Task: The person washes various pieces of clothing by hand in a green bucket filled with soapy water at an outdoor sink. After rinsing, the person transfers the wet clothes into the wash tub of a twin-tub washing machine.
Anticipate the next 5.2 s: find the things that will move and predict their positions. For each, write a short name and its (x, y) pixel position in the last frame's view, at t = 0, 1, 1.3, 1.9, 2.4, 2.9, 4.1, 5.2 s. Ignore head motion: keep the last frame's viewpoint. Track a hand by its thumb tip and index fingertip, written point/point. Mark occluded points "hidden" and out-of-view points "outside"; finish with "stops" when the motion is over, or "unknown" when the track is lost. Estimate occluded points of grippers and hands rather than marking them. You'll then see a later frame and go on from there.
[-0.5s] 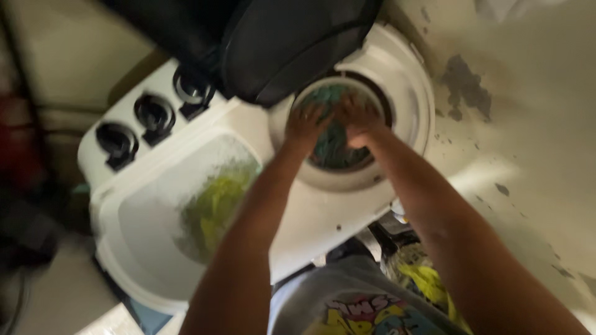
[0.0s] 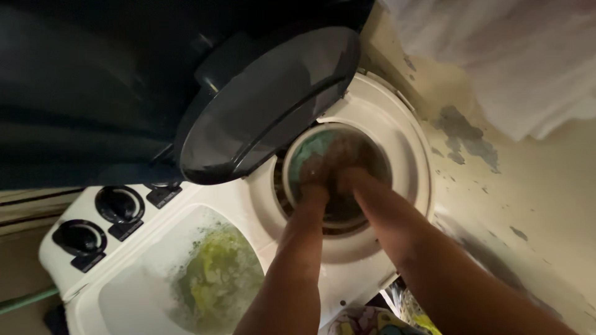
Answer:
teal cloth: (321, 154) (319, 208) (319, 208) (319, 208) (319, 208) (319, 208) (319, 208) hidden
yellow-green towel: (216, 270) (216, 270) (216, 261) outside outside outside (258, 276) (326, 189)
left hand: (336, 194)/(323, 170) outside outside (235, 315)/(195, 296) outside (140, 332)/(155, 316) (256, 258)/(236, 242) (322, 196)/(327, 155)
right hand: (341, 195)/(327, 158) (237, 223)/(234, 210) (238, 238)/(238, 228) outside (213, 310)/(210, 281) (261, 245)/(260, 214) (293, 261)/(265, 235) (332, 210)/(327, 162)

